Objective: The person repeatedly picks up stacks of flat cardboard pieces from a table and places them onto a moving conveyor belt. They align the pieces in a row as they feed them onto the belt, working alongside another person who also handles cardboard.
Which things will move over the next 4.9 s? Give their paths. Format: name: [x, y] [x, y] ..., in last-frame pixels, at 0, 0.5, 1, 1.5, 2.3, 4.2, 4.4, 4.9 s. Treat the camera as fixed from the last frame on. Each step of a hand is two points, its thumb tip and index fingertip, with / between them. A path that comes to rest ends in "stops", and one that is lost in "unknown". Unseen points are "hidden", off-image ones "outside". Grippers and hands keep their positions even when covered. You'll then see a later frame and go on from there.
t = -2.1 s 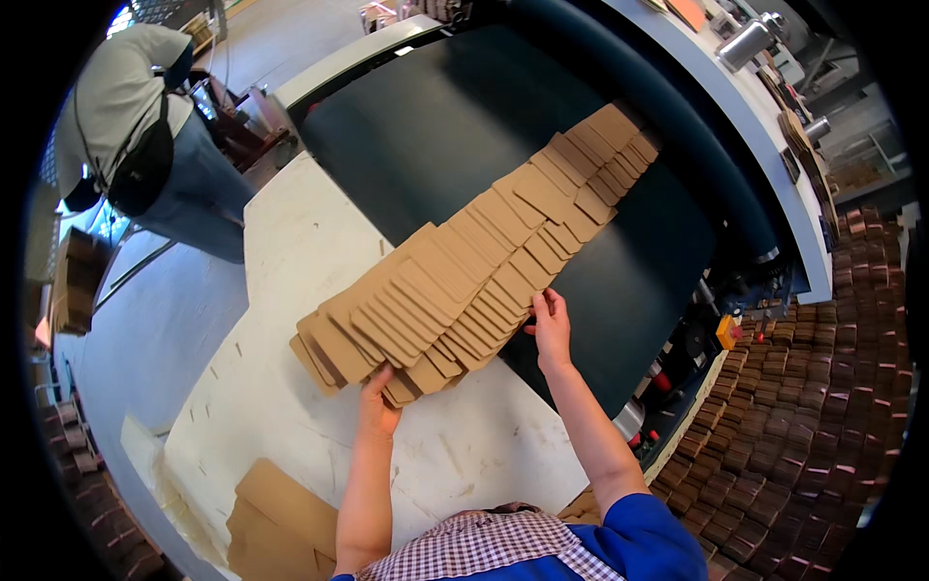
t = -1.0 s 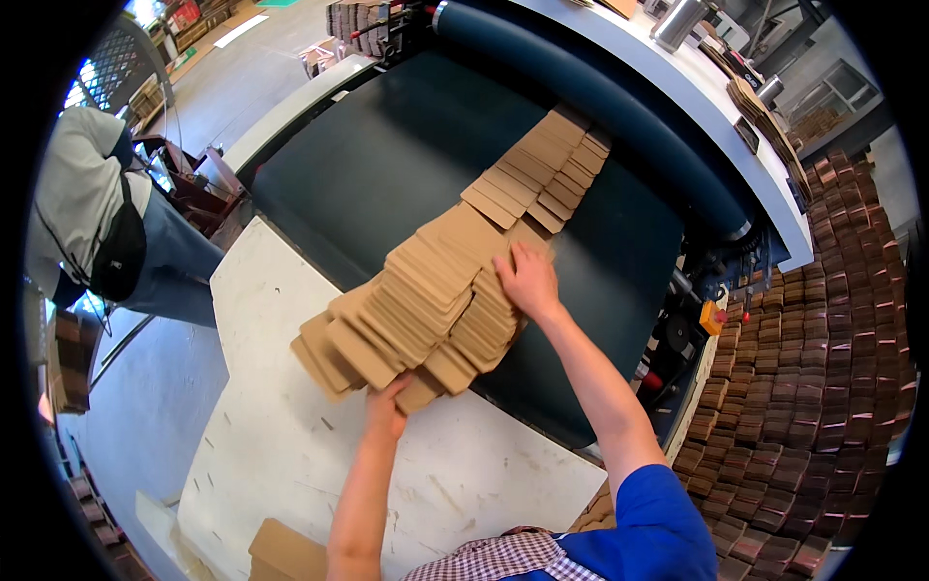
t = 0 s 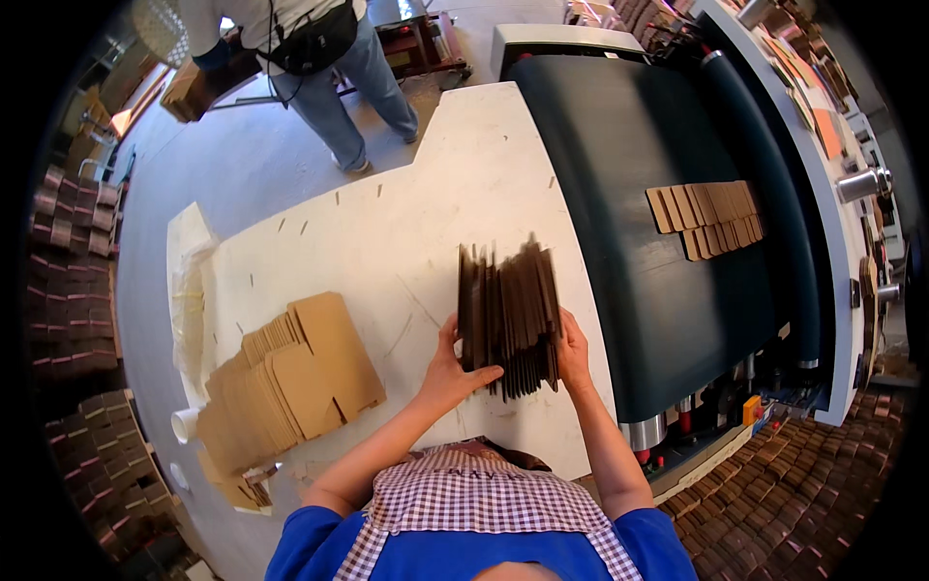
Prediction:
stack of brown cardboard blanks: [508, 320] [493, 375] [457, 378] [452, 374] [471, 357] [448, 388] [446, 385] [462, 374]
small pile of cardboard cutouts: [239, 482] [239, 482] [239, 482] [239, 482] [242, 450] [290, 399] [291, 399] [282, 388]
left hand: [493, 371]/[463, 322] [457, 378]/[445, 338] [470, 363]/[455, 335] [474, 377]/[473, 342] [248, 474]/[262, 483] [297, 434]/[288, 443] [300, 428]/[294, 436] [314, 406]/[303, 418]
right hand: [552, 323]/[549, 307] [544, 320]/[525, 323] [486, 401]/[524, 346] [471, 390]/[520, 333] [486, 374]/[532, 318] [471, 413]/[498, 354] [471, 416]/[497, 355] [490, 399]/[515, 342]

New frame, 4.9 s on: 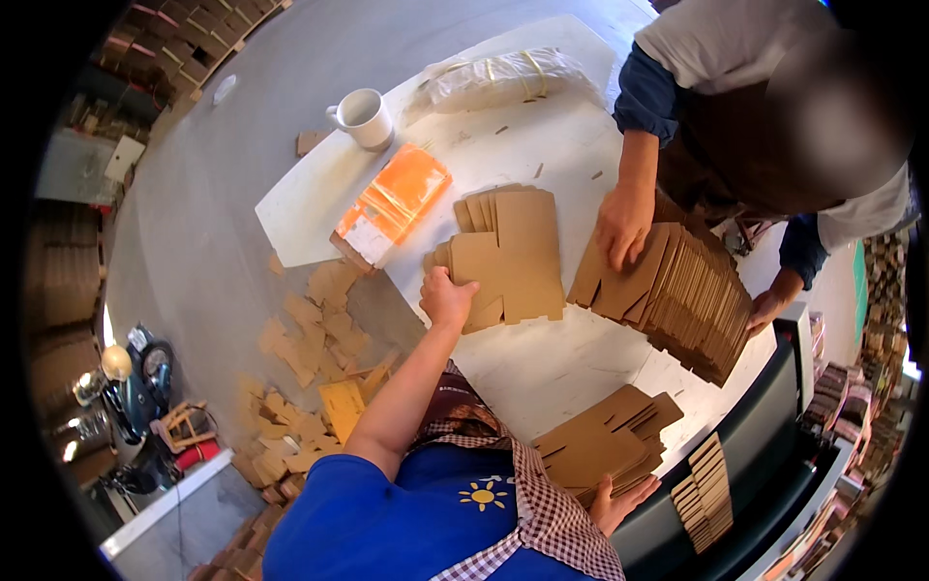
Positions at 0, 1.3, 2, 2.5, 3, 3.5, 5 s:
stack of brown cardboard blanks: [607, 443] [605, 444] [603, 448] [610, 450] [618, 458] [618, 466] [591, 449]
small pile of cardboard cutouts: [501, 259] [526, 273] [364, 217] [288, 219] [334, 265] stops
left hand: [475, 288]/[446, 273] [489, 292]/[461, 274] [328, 266]/[322, 249] [286, 221]/[274, 210] [643, 454]/[651, 443] [654, 463]/[635, 461] [568, 444]/[585, 396]
right hand: [605, 478]/[657, 475] [604, 479]/[657, 476] [603, 479]/[654, 477] [589, 471]/[646, 474] [589, 473]/[645, 477] [586, 495]/[614, 483] [587, 482]/[599, 461]

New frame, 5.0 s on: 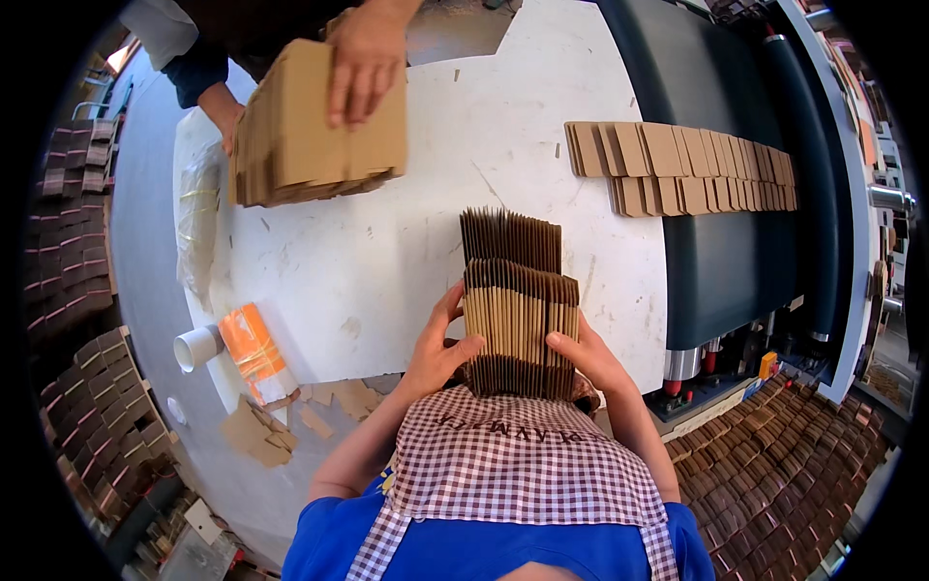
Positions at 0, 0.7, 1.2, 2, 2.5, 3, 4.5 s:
left hand: [480, 338]/[457, 285] [480, 328]/[460, 282] [478, 327]/[459, 283] [486, 321]/[458, 279] [495, 316]/[460, 275] [497, 313]/[457, 258] [527, 319]/[534, 297]

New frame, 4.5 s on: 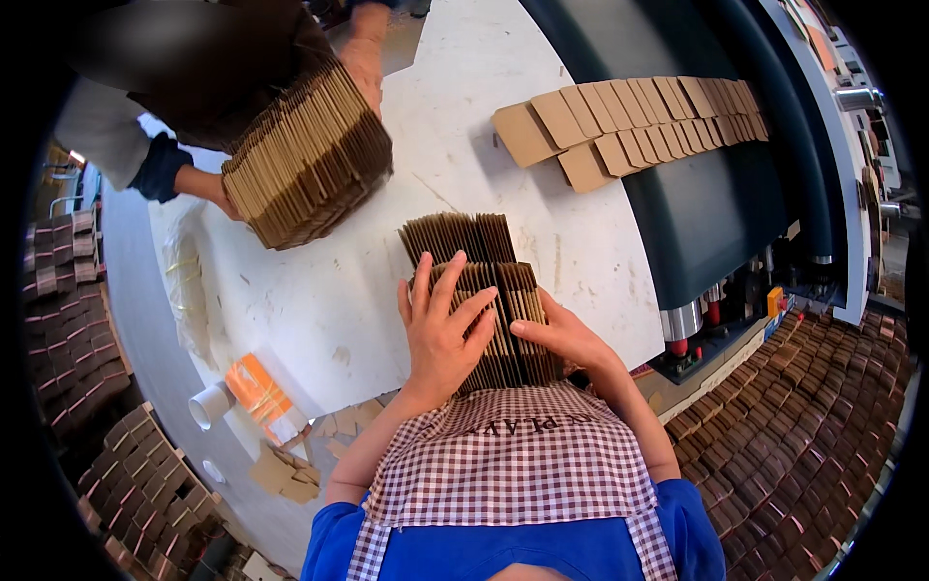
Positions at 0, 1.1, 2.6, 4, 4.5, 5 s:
stack of brown cardboard blanks: [476, 302] [475, 300] [441, 277] [202, 255] stops
single flat cardboard blank: hidden hidden [541, 265] [543, 273] [572, 274] [515, 237]
left hand: [488, 315]/[489, 292] [497, 316]/[514, 300] [370, 298]/[370, 278] [480, 259]/[471, 241] [445, 157]/[462, 172] [502, 116]/[500, 121]
right hand: [513, 325]/[520, 280] [506, 333]/[521, 281] [469, 264]/[464, 278] [575, 302]/[610, 277] [632, 326]/[630, 308] [560, 268]/[552, 241]

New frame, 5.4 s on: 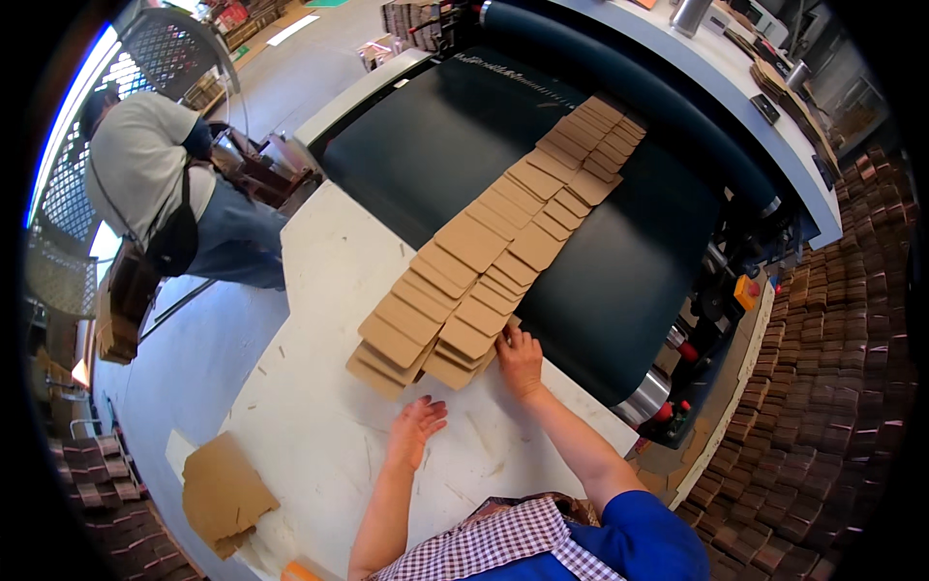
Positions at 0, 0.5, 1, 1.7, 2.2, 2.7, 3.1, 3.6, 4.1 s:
batch of brown cardboard blanks: [486, 261] [481, 265] [484, 249] [421, 347] [403, 360] [405, 355] [403, 364] [401, 366] [373, 453]
single flat cardboard blank: hidden hidden hidden [488, 272] [500, 253] [527, 233] [514, 244] [528, 214] [528, 214]
left hand: [413, 397]/[425, 392] [428, 357]/[421, 341] [485, 298]/[471, 285] [372, 435]/[366, 417] [380, 429]/[372, 411] [382, 422]/[373, 404] [376, 425]/[371, 409] [389, 424]/[378, 409] [382, 489]/[379, 477]
right hand: [501, 343]/[500, 331] [561, 237]/[569, 220] [554, 194]/[573, 188] [526, 241]/[534, 234] [500, 283]/[506, 261] [554, 266]/[548, 246] [522, 268]/[516, 251] [487, 276]/[499, 262] [424, 416]/[424, 400]

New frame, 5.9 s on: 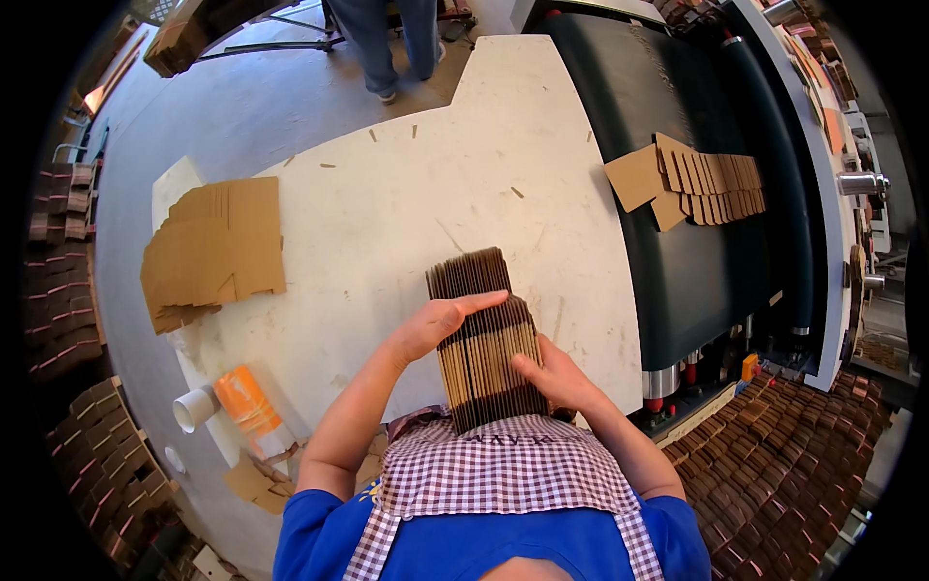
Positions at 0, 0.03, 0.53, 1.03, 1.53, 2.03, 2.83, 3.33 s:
batch of brown cardboard blanks: [483, 341] [485, 343] [481, 335] [269, 238] [247, 227] [268, 228] stops
single flat cardboard blank: [642, 182] [642, 182] [642, 182] [642, 182] [642, 182] [642, 182] [542, 198] hidden
left hand: [463, 309]/[502, 296] [464, 309]/[504, 299] [450, 354]/[434, 323] [243, 224]/[246, 227] [252, 273]/[240, 257] [350, 285]/[347, 270] [610, 160]/[595, 151] [622, 223]/[615, 229]
right hand: [512, 361]/[524, 321] [512, 363]/[522, 324] [535, 334]/[516, 340] [306, 200]/[323, 208] [277, 248]/[301, 206] [391, 263]/[400, 243] [601, 229]/[599, 233] [666, 242]/[662, 239]

